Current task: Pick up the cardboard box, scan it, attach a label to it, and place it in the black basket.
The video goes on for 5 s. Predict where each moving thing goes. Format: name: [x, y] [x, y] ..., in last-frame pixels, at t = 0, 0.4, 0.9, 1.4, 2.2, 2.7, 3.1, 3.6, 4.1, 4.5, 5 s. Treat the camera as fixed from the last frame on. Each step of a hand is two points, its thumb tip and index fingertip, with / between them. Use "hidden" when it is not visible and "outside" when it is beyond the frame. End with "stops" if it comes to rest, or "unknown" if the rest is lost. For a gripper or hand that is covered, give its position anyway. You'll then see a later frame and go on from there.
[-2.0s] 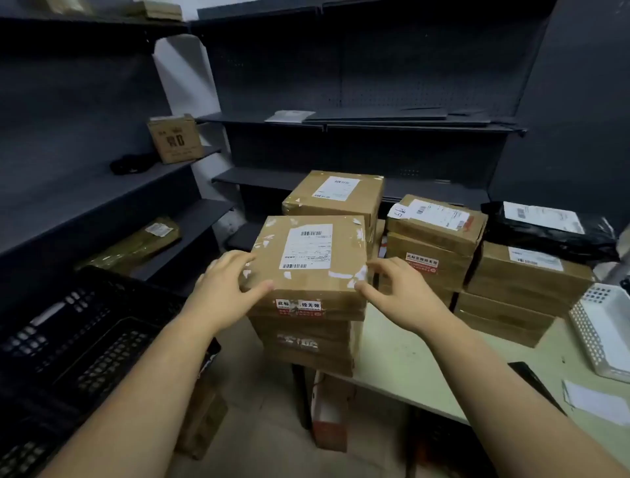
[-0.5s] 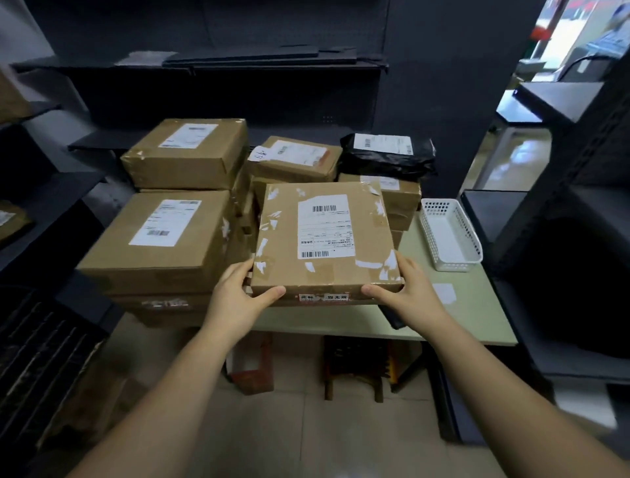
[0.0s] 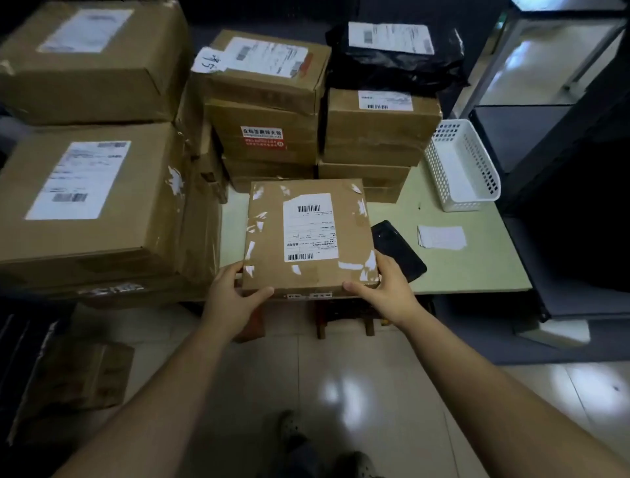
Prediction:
cardboard box with torn white sticker scraps: [309, 237] [311, 234] [313, 234] [315, 234] [315, 234] [314, 233] [312, 233] [314, 231] [318, 230] [329, 225] [329, 225]
black handheld scanner: [399, 250] [389, 239] [390, 244] [402, 226] [413, 229] [408, 247] [399, 255] [402, 259] stops
white adhesive label: [442, 238] [442, 238] [442, 238] [442, 238] [442, 238] [442, 238] [442, 238] [440, 239] [464, 227] [388, 211] [340, 189]
left hand: [270, 292]/[250, 265] [278, 280]/[260, 257] [299, 270]/[267, 247] [297, 275]/[264, 250] [293, 279]/[271, 250] [315, 260]/[289, 242] [332, 248]/[314, 231] [386, 233]/[369, 214] [388, 232]/[375, 212] [374, 206]/[361, 190] [321, 179]/[313, 162]
right hand: [345, 283]/[355, 249] [375, 248]/[387, 237] [381, 260]/[389, 234] [407, 245]/[392, 212] [413, 243]/[401, 207] [406, 263]/[410, 234] [400, 255]/[406, 231] [450, 236]/[464, 233] [473, 227]/[473, 230] [402, 211]/[400, 209] [361, 186]/[362, 179]

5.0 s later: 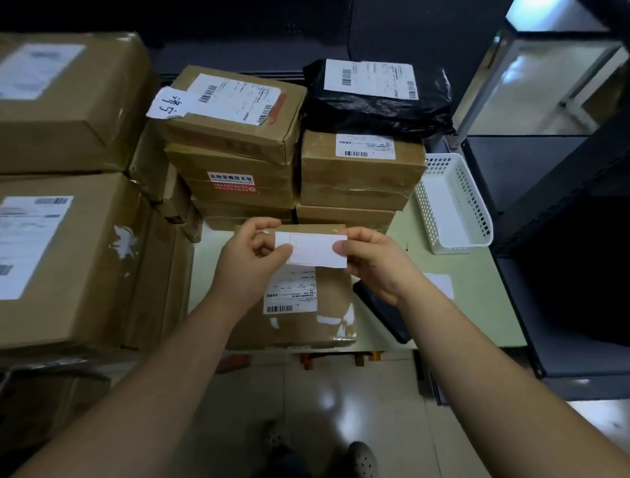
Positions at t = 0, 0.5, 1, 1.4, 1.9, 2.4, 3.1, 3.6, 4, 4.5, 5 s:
white adhesive label: [311, 249] [321, 246] [340, 229] [357, 213] [375, 202] [379, 200] [456, 215] [456, 205] [459, 218] [417, 227] [400, 234]
translucent label backing paper: hidden hidden hidden hidden hidden hidden hidden hidden [443, 195] [478, 224] hidden
left hand: [287, 243]/[279, 223] [333, 251]/[325, 236] [349, 227]/[348, 211] [359, 212]/[366, 194] [375, 200]/[383, 181] [383, 207]/[376, 197] [453, 218]/[457, 212] [443, 203]/[448, 205] [455, 217]/[459, 222] [401, 223]/[409, 226] [382, 230]/[389, 237]
right hand: [333, 248]/[334, 241] [336, 244]/[331, 240] [356, 222]/[349, 224] [372, 213]/[365, 210] [388, 206]/[386, 204] [377, 206]/[379, 205] [451, 220]/[459, 221] [466, 207]/[463, 211] [465, 220]/[461, 224] [490, 233]/[488, 231] [418, 242]/[417, 226]

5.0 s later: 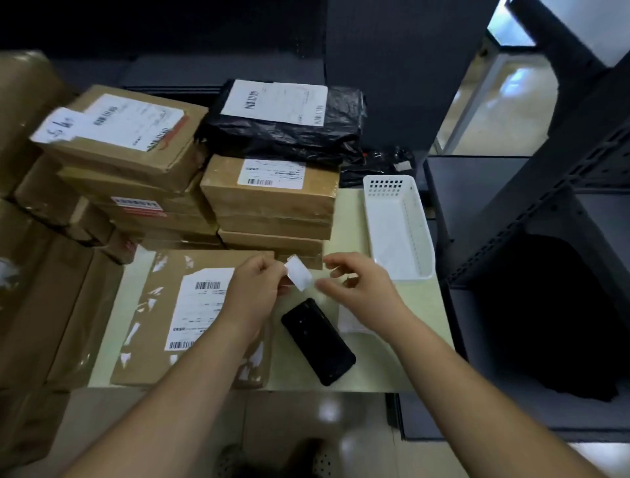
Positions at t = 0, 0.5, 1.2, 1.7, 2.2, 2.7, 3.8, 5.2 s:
cardboard box with torn white sticker scraps: [195, 315] [195, 315] [195, 315] [199, 317] [202, 316] [209, 316] [199, 319] hidden
white adhesive label: [298, 273] [230, 282] [195, 298] [219, 264] [213, 261] [216, 261] [202, 268] hidden
left hand: [281, 267]/[285, 277] [201, 286]/[193, 274] [159, 310]/[160, 300] [171, 316]/[172, 298] [172, 302]/[176, 290] [201, 279]/[202, 252] [139, 365]/[131, 330] unknown
right hand: [317, 283]/[320, 263] [257, 283]/[246, 283] [222, 296]/[227, 296] [237, 261]/[240, 267] [236, 253]/[234, 260] [227, 274]/[236, 260] [236, 369]/[253, 348] unknown

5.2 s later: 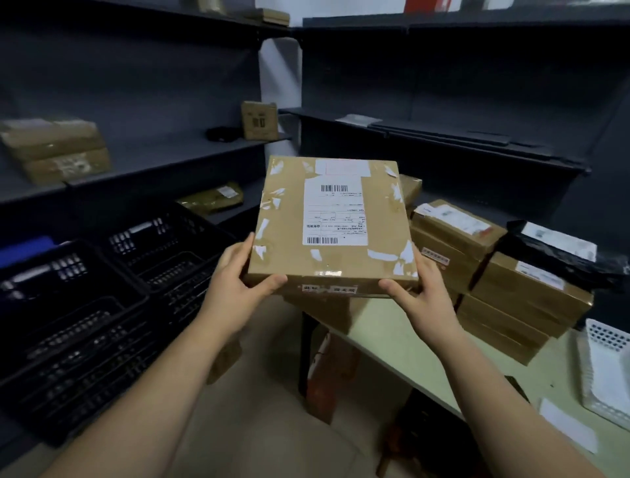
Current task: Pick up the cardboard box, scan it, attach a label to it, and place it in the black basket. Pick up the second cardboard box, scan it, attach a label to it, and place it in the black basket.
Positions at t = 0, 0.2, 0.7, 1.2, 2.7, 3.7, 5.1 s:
cardboard box with torn white sticker scraps: [334, 222] [234, 204] [91, 211] [35, 229] [49, 307] [54, 323] outside
white adhesive label: [343, 168] [246, 152] [92, 169] [18, 193] [41, 287] [45, 301] hidden
left hand: [281, 274]/[252, 231] [194, 259]/[167, 220] [59, 263]/[26, 236] [13, 282]/outside [36, 340]/[15, 339] [40, 357]/[24, 360] [42, 224]/[52, 211]
right hand: [381, 280]/[400, 239] [289, 255]/[316, 218] [158, 240]/[168, 211] [97, 246]/[100, 220] [90, 313]/[99, 299] [98, 329]/[105, 308] [84, 226]/[107, 215]

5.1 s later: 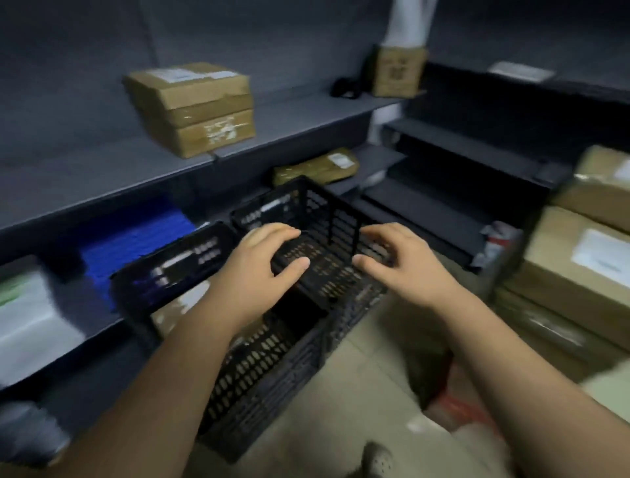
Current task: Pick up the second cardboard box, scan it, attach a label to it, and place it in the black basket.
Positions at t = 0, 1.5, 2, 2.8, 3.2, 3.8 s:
left hand: [306, 255]/[303, 229] [558, 278]/[536, 244] outside outside outside outside
right hand: [353, 257]/[357, 232] outside outside outside outside outside

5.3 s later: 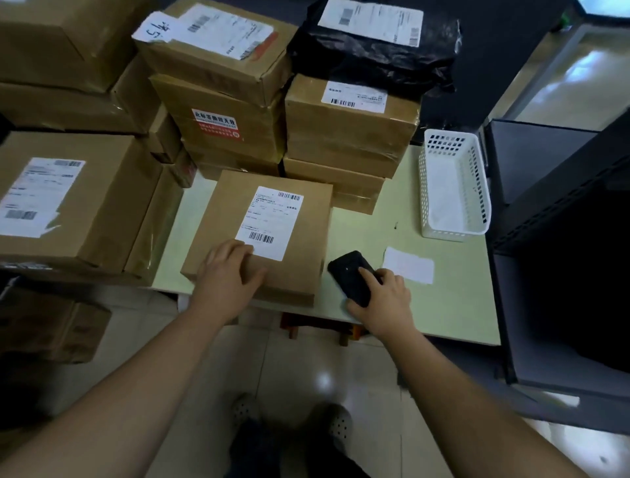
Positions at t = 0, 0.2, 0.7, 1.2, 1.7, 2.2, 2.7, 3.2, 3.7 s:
plain cardboard box with shipping label: [264, 233] [271, 230] [292, 226] [298, 226] [285, 250] stops
white adhesive label: [408, 265] [408, 265] [408, 266] [426, 264] [359, 223] [343, 190] [344, 157] [370, 142] [389, 148]
left hand: [262, 269]/[249, 247] [278, 265]/[266, 248] [337, 257]/[327, 238] [343, 255]/[335, 235] [343, 216]/[334, 190] [320, 184]/[306, 151] [330, 168]/[325, 147] [376, 149]/[370, 132] [371, 145]/[389, 120]
right hand: [347, 300]/[362, 267] [342, 293]/[357, 262] [421, 267]/[440, 269] [438, 267]/[439, 269] [382, 227]/[379, 228] [376, 200]/[378, 194] [368, 176]/[372, 171] [394, 146]/[367, 148] [407, 137]/[389, 140]

